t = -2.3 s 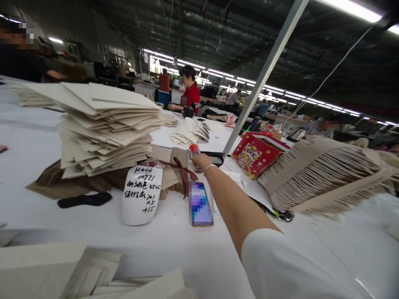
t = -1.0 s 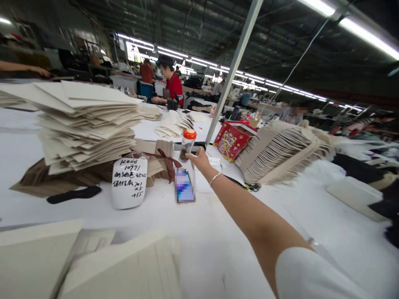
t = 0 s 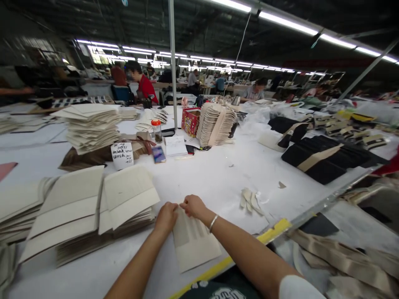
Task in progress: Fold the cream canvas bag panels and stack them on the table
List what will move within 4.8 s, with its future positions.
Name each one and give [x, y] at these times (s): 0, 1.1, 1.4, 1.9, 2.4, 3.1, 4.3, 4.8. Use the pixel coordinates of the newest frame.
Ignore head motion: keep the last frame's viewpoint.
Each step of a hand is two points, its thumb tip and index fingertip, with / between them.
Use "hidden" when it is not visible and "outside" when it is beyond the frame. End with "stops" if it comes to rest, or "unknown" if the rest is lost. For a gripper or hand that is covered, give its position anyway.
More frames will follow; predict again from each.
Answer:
cream slotted canvas panel: [194, 237] [198, 238] [199, 239] [199, 239] [198, 237] [205, 236] [202, 235] [206, 234]
left hand: [175, 215]/[179, 209] [181, 211]/[180, 211] [177, 218]/[178, 211] [182, 241]/[181, 217] [181, 247]/[179, 213] [174, 217]/[178, 209] [176, 212]/[180, 200] outside/[188, 288]
right hand: [184, 207]/[185, 211] [183, 211]/[184, 214] [183, 211]/[184, 216] [181, 213]/[179, 211] [187, 238]/[185, 238] [198, 215]/[198, 218] [184, 213]/[184, 214] [184, 209]/[184, 210]

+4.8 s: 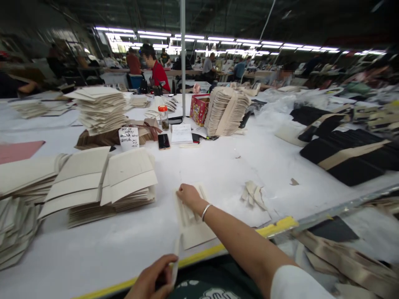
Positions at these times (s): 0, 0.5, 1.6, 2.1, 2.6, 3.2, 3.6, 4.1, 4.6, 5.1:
cream slotted canvas panel: [196, 218] [191, 210] [196, 202] [210, 179] [220, 160] stops
bunch of cream offcut strips: [190, 213] [238, 198] [253, 194] stops
single cream offcut strip: hidden hidden hidden hidden hidden [196, 197] [195, 198] [210, 246] hidden hidden
left hand: [167, 288]/[172, 263] [198, 248]/[207, 241] unknown
right hand: [178, 194]/[178, 195] [232, 188]/[229, 189] [194, 236]/[194, 220] unknown

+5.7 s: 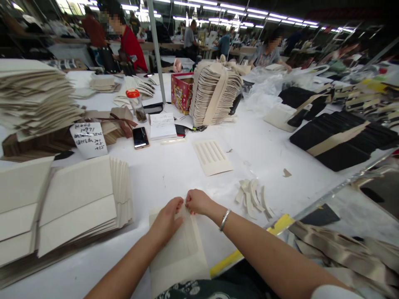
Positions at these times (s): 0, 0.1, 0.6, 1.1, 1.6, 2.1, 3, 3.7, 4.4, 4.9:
cream slotted canvas panel: [178, 252] [179, 252] [178, 255] [177, 254] [179, 255] [181, 254] [181, 262] [180, 261] [181, 257] [184, 258]
bunch of cream offcut strips: hidden hidden hidden [198, 287] [191, 236] [188, 238] [191, 250] [187, 246] [189, 242] [189, 247]
left hand: [180, 220]/[184, 205] [179, 234]/[181, 215] [182, 249]/[182, 217] [180, 252]/[178, 217] [171, 216]/[178, 205] [173, 217]/[179, 205] [174, 267]/[173, 222] [161, 225]/[166, 221] [165, 216]/[168, 216] [164, 237]/[168, 221]
right hand: [191, 207]/[188, 208] [191, 206]/[188, 206] [185, 218]/[184, 217] outside [181, 209]/[182, 210] [182, 209]/[183, 209] [177, 229]/[175, 228] [177, 219]/[181, 224] [174, 212]/[177, 213] [173, 213]/[176, 213]

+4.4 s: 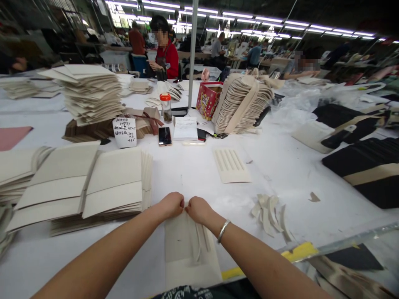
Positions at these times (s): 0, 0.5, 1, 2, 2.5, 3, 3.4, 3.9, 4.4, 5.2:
bunch of cream offcut strips: [199, 239] [198, 244] [196, 238] outside [190, 240] [187, 240] [189, 245] [191, 267] outside [179, 243]
left hand: [180, 209]/[183, 210] [177, 228]/[182, 215] [177, 253]/[179, 224] [175, 254]/[181, 220] [171, 215]/[177, 211] [175, 211]/[180, 206] [168, 244]/[169, 230] [170, 258]/[173, 228] [168, 262]/[172, 226] [167, 217]/[172, 207]
right hand: [188, 208]/[190, 209] [188, 208]/[190, 210] [180, 213]/[180, 209] outside [181, 212]/[185, 214] [182, 211]/[185, 209] [181, 213]/[181, 210] [177, 230]/[178, 229] outside [175, 216]/[177, 215]

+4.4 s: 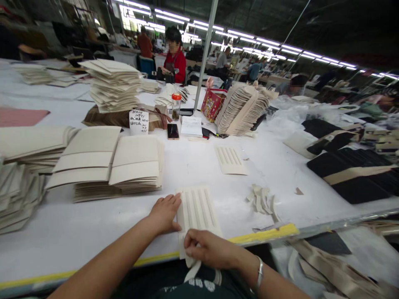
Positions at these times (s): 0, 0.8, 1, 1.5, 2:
cream slotted canvas panel: [199, 219] [199, 226] [200, 226] [198, 228] [200, 226]
bunch of cream offcut strips: [196, 267] [186, 216] [187, 218] stops
left hand: [177, 228]/[181, 202] [176, 194]/[181, 187] [177, 204]/[182, 198] [172, 208]/[173, 200] [160, 279]/[159, 283]
right hand: [192, 251]/[189, 252] [183, 195]/[185, 195] stops

